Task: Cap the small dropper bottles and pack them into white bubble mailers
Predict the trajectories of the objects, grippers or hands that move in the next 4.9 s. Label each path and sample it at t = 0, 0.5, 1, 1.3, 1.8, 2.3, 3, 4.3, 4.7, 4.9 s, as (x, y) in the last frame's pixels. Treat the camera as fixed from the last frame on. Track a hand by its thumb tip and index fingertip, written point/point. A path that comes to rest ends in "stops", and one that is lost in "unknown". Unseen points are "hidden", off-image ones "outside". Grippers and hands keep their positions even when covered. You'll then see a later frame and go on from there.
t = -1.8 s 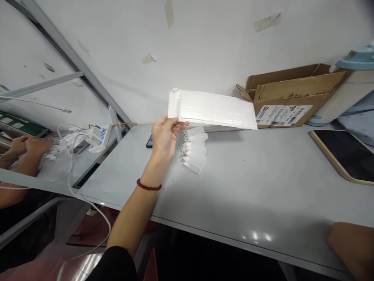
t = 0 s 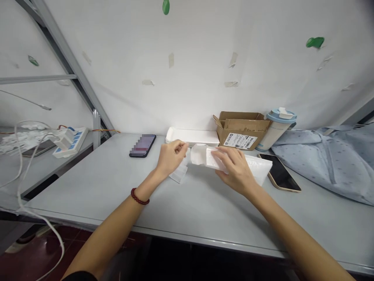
small translucent dropper bottle: hidden (180, 145) (180, 145) (178, 145) (177, 142) (193, 152) hidden hidden hidden hidden
small translucent dropper bottle: hidden hidden hidden hidden hidden hidden (177, 146) (178, 148) (184, 154) (189, 181)
left hand: (188, 145)/(186, 152) (171, 147)/(174, 146) (172, 147)/(173, 146) (172, 144)/(173, 145) (169, 136)/(170, 137) (189, 147)/(190, 149) (167, 149)/(168, 149) (173, 150)/(172, 150) (185, 150)/(182, 151) (194, 157)/(193, 159)

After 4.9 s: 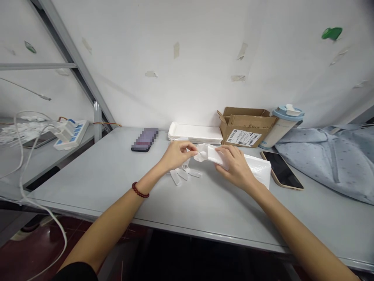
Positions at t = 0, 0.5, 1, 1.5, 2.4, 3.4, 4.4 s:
white bubble mailer: (233, 162) (233, 160) (238, 159) (237, 158) (231, 160) (242, 165) (241, 153)
small translucent dropper bottle: (195, 173) (195, 173) (205, 177) (197, 141) hidden hidden hidden
left hand: (198, 153)/(197, 154) (197, 153)/(200, 156) (200, 180)/(209, 179) (193, 139)/(188, 136) (202, 154)/(206, 150) (206, 167)/(216, 163) (213, 171)/(220, 153)
right hand: (217, 163)/(214, 151) (219, 162)/(216, 149) (222, 159)/(221, 148) (221, 160)/(220, 147) (219, 165)/(216, 149) (222, 159)/(211, 160) (217, 157)/(216, 155)

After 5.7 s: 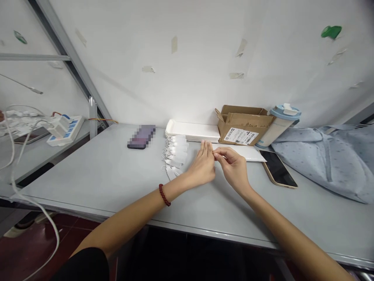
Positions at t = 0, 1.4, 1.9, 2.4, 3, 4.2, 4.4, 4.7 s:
left hand: (212, 169)/(211, 144) (218, 172)/(212, 145) (217, 178)/(218, 154) (216, 178)/(220, 157) (215, 181)/(216, 158) (218, 181)/(220, 156) (217, 178)/(216, 153) (218, 181)/(218, 155)
right hand: (217, 155)/(213, 156) (216, 155)/(216, 155) (217, 157)/(210, 155) (220, 160)/(208, 156) (221, 161)/(208, 158) (219, 160)/(207, 157) (217, 162)/(205, 154) (219, 162)/(206, 159)

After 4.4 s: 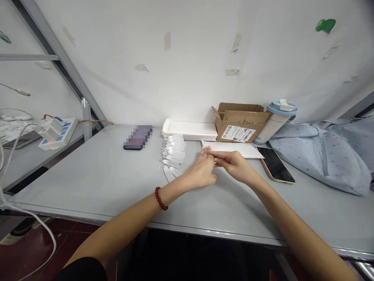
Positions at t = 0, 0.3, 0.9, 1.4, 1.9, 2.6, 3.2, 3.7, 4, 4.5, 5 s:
white bubble mailer: (189, 128) (189, 128) (189, 128) (189, 128) (199, 129) (209, 133) (204, 133) (206, 132) (215, 131) (227, 155) (236, 160)
left hand: (216, 176)/(214, 151) (216, 180)/(216, 153) (221, 178)/(223, 151) (224, 162)/(237, 142) (194, 137)/(194, 132) (200, 137)/(204, 141) (211, 162)/(223, 163) (193, 149)/(206, 161) (173, 130)/(184, 137) (195, 150)/(192, 160) (171, 132)/(182, 143)
right hand: (215, 160)/(203, 152) (218, 160)/(204, 158) (218, 158)/(207, 156) (231, 140)/(231, 139) (230, 144)/(226, 143) (226, 146)/(218, 136) (236, 144)/(228, 141) (239, 141)/(231, 139) (242, 139)/(233, 137) (214, 168)/(210, 139) (214, 164)/(212, 139)

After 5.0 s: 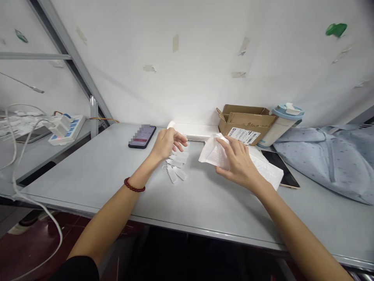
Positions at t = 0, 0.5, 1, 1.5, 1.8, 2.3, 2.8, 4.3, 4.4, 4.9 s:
white bubble mailer: (240, 162) (238, 164) (236, 168) (236, 168) (235, 168) (232, 168) (236, 168) (239, 175) (238, 175) (240, 177)
small translucent dropper bottle: (180, 173) (180, 173) (180, 173) (184, 168) (190, 155) hidden hidden hidden hidden hidden
small translucent dropper bottle: (172, 175) (172, 175) (172, 175) (172, 175) (172, 175) (172, 175) (172, 175) (196, 165) (199, 168) hidden
left hand: (176, 132)/(187, 143) (172, 133)/(178, 143) (168, 161)/(173, 163) (175, 160)/(174, 163) (183, 151)/(179, 155) (182, 144)/(192, 154) (159, 134)/(167, 141) (190, 167)/(189, 170) (194, 168)/(195, 169) (171, 140)/(172, 136)
right hand: (217, 165)/(216, 140) (217, 168)/(212, 144) (212, 173)/(206, 148) (211, 173)/(205, 150) (211, 173)/(203, 153) (211, 172)/(204, 153) (212, 169)/(206, 151) (209, 173)/(199, 157) stops

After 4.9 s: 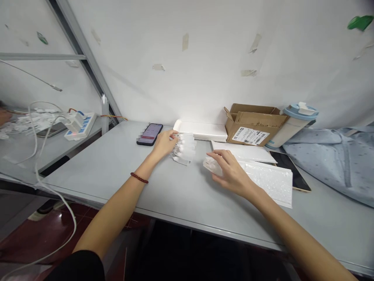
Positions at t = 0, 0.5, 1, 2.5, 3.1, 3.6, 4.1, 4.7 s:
white bubble mailer: (248, 176) (250, 176) (251, 176) (245, 174) (238, 172) (222, 161) (227, 162) (239, 159)
small translucent dropper bottle: (186, 137) (195, 140) (209, 161) hidden hidden hidden hidden hidden
left hand: (178, 138)/(179, 134) (187, 136)/(185, 138) (203, 158)/(202, 161) (211, 170)/(214, 173) (218, 172)/(212, 172) (211, 155)/(209, 153) (209, 164)/(209, 162) (205, 144)/(204, 155)
right hand: (215, 171)/(206, 155) (216, 170)/(213, 146) (215, 171)/(212, 147) (217, 177)/(208, 153) (216, 178)/(208, 152) (220, 167)/(214, 144) (221, 166)/(205, 152) (227, 160)/(214, 153)

